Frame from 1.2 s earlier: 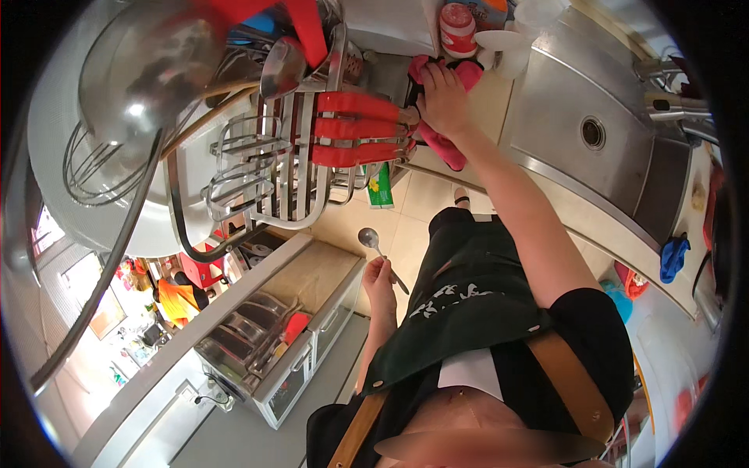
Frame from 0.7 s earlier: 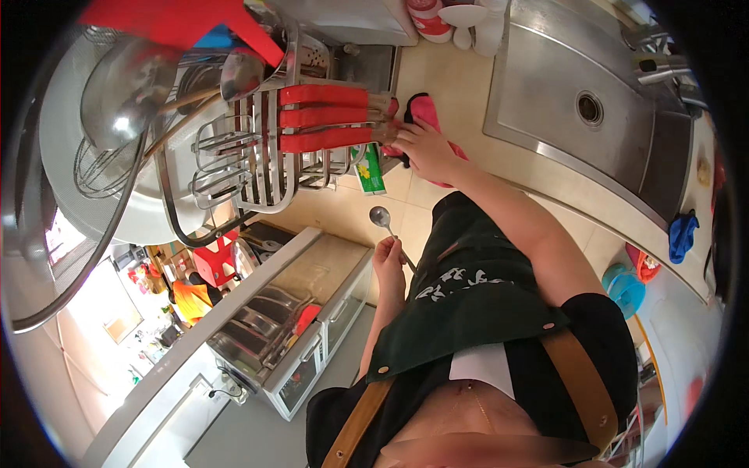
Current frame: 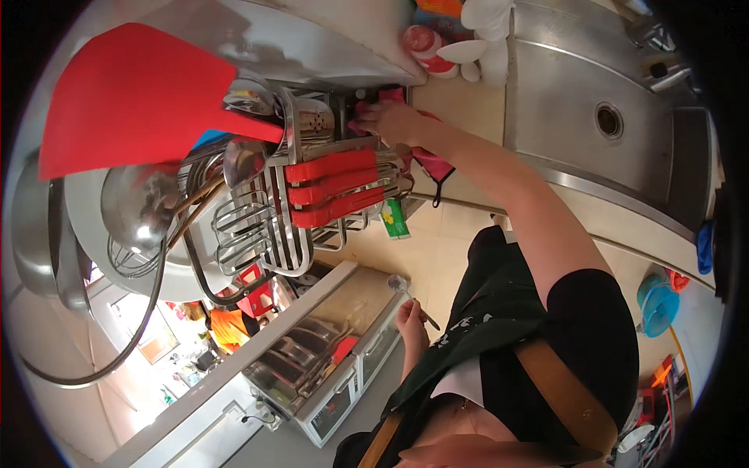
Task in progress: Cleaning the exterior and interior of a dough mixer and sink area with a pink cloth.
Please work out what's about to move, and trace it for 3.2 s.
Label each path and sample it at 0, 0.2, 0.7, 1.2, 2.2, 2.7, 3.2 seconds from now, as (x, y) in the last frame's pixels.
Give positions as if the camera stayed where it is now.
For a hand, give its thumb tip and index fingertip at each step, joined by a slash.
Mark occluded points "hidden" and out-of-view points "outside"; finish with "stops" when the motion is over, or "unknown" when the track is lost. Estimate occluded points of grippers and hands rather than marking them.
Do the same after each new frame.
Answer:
pink cloth with black trim: (412, 138) (413, 140) (449, 158) (470, 153) (658, 222) (661, 241) (661, 241)
metal spoon: (411, 300) (408, 300) (406, 287) (400, 279) (557, 208) (536, 115) (556, 109)
left hand: (415, 299)/(416, 300) (412, 302)/(414, 302) (409, 291)/(410, 291) (407, 284)/(406, 284) (554, 216)/(551, 212) (538, 119)/(533, 119) (542, 109)/(537, 108)
right hand: (383, 133)/(357, 124) (391, 136)/(370, 130) (426, 174)/(420, 171) (457, 162)/(443, 150) (674, 230)/(681, 210) (596, 147)/(590, 139) (590, 136)/(587, 132)

